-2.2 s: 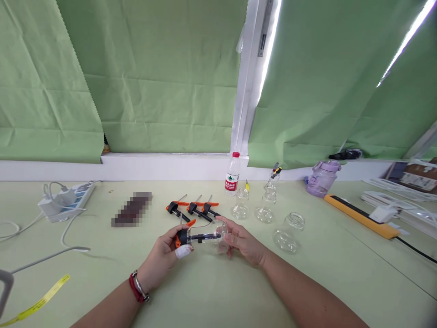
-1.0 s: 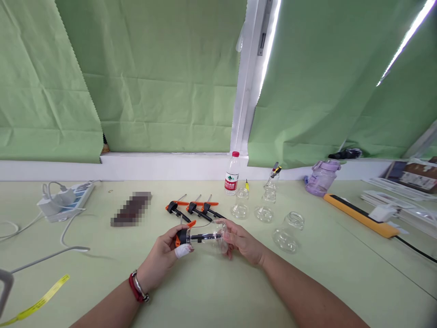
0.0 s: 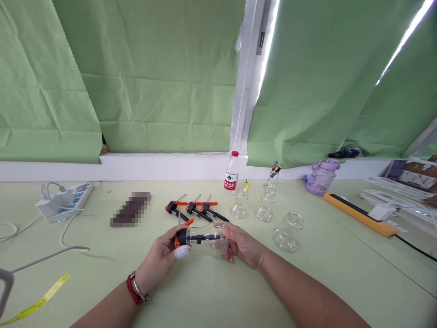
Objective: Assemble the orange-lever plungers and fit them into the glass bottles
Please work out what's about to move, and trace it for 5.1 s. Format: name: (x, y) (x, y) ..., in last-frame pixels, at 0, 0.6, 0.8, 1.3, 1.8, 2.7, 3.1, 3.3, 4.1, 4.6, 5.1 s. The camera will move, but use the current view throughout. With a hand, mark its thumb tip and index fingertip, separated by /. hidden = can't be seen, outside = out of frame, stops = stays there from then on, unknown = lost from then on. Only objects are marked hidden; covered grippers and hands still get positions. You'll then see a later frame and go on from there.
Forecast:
black pump plunger with orange lever: (188, 237) (188, 238) (188, 238) (188, 238) (188, 238) (187, 239) (181, 235) (184, 234) (163, 214) (155, 203) (157, 202)
clear glass bottle: (210, 240) (211, 241) (211, 241) (210, 241) (210, 242) (209, 242) (202, 246) (198, 248) (168, 231) (160, 220) (161, 219)
left hand: (190, 245)/(190, 228) (190, 247)/(191, 229) (190, 248)/(191, 229) (190, 248)/(191, 230) (190, 248)/(190, 229) (189, 247)/(189, 229) (183, 245)/(178, 218) (187, 247)/(178, 216) (169, 234)/(161, 219) (162, 228)/(152, 212) (164, 229)/(153, 212)
right hand: (222, 229)/(215, 227) (222, 230)/(215, 230) (222, 229)/(215, 230) (222, 230)/(215, 231) (223, 230)/(216, 231) (221, 232)/(213, 230) (214, 243)/(205, 235) (210, 250)/(202, 240) (208, 261)/(202, 250) (207, 263)/(202, 253) (226, 222)/(224, 214)

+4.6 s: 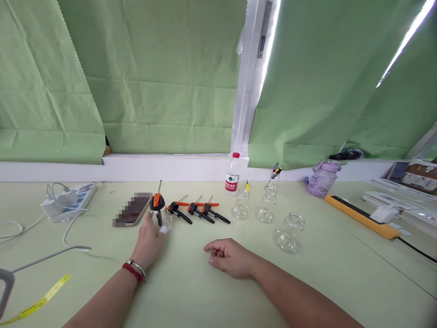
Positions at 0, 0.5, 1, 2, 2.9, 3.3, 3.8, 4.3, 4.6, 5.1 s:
black pump plunger with orange lever: (210, 210) (210, 210) (211, 211) (191, 238) (193, 243) (194, 244) (192, 239) (192, 236) stops
clear glass bottle: (240, 207) (240, 207) (240, 207) (240, 207) (240, 206) (238, 208) (237, 212) (236, 213) (234, 216) (236, 229)
left hand: (164, 228)/(154, 212) (166, 229)/(155, 212) (165, 226)/(148, 208) (190, 245)/(186, 216) (193, 252)/(194, 234) (193, 253)/(194, 235) (191, 247)/(192, 231) (190, 242)/(190, 227) (188, 242)/(189, 227) (188, 239)/(187, 225)
right hand: (209, 263)/(203, 253) (227, 223)/(225, 215) (229, 224)/(228, 226) (219, 240)/(213, 239) (234, 216)/(246, 199) (234, 217)/(243, 203) (234, 224)/(239, 210) (239, 230)/(238, 206) (241, 225)/(239, 208) (244, 225)/(238, 218)

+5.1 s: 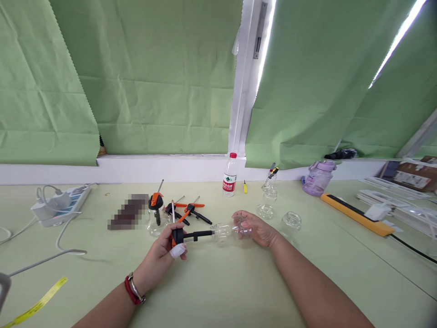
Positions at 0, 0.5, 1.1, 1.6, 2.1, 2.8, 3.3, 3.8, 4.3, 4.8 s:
clear glass bottle: (233, 230) (217, 237) (212, 242) (212, 243) (212, 246) (214, 247) (211, 242) (212, 247) (211, 244) (211, 242)
left hand: (184, 241)/(184, 227) (186, 245)/(187, 229) (189, 247)/(189, 232) (190, 245)/(190, 232) (191, 247)/(192, 234) (192, 250)/(193, 235) (190, 247)/(191, 231) (190, 248)/(192, 233) (191, 249)/(191, 233) (188, 244)/(188, 231)
right hand: (242, 225)/(235, 218) (226, 238)/(222, 228) (222, 243)/(218, 228) (221, 248)/(218, 227) (220, 237)/(216, 233) (228, 221)/(215, 225) (224, 245)/(217, 226) (225, 233)/(221, 249) (226, 225)/(216, 223) (225, 260)/(218, 224)

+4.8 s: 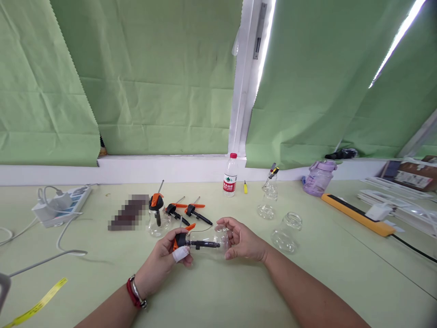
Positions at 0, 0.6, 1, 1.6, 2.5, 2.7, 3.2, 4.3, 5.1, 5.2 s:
right hand: (226, 261)/(219, 225) (226, 237)/(218, 239) (223, 244)/(216, 221) (218, 264)/(216, 220) (218, 258)/(212, 235) (220, 253)/(213, 243) (217, 264)/(215, 232) (218, 250)/(216, 217) (223, 234)/(214, 227) (222, 246)/(216, 218)

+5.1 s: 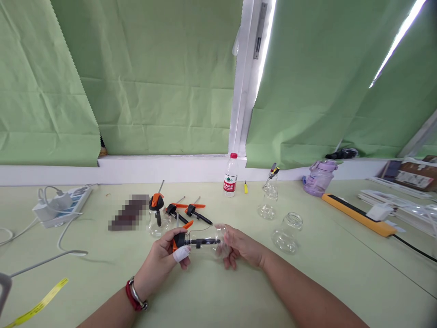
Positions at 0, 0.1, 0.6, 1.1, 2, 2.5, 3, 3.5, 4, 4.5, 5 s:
right hand: (223, 234)/(214, 227) (223, 246)/(217, 218) (226, 227)/(217, 245) (224, 245)/(215, 222) (223, 248)/(215, 225) (227, 226)/(217, 247) (223, 237)/(214, 231) (228, 224)/(215, 242) (224, 234)/(216, 234) (226, 235)/(216, 225) (223, 238)/(216, 229)

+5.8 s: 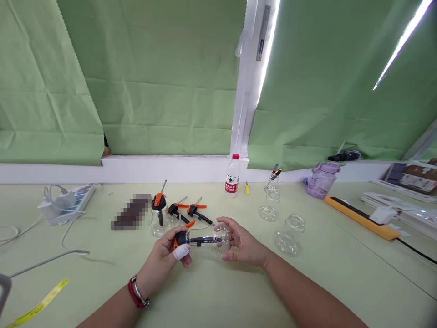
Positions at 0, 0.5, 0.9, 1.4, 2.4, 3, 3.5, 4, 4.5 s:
right hand: (223, 259)/(218, 221) (224, 257)/(218, 225) (223, 245)/(217, 232) (223, 232)/(217, 244) (224, 246)/(218, 226) (224, 228)/(218, 241) (226, 235)/(217, 222) (223, 251)/(217, 227) (223, 233)/(218, 240)

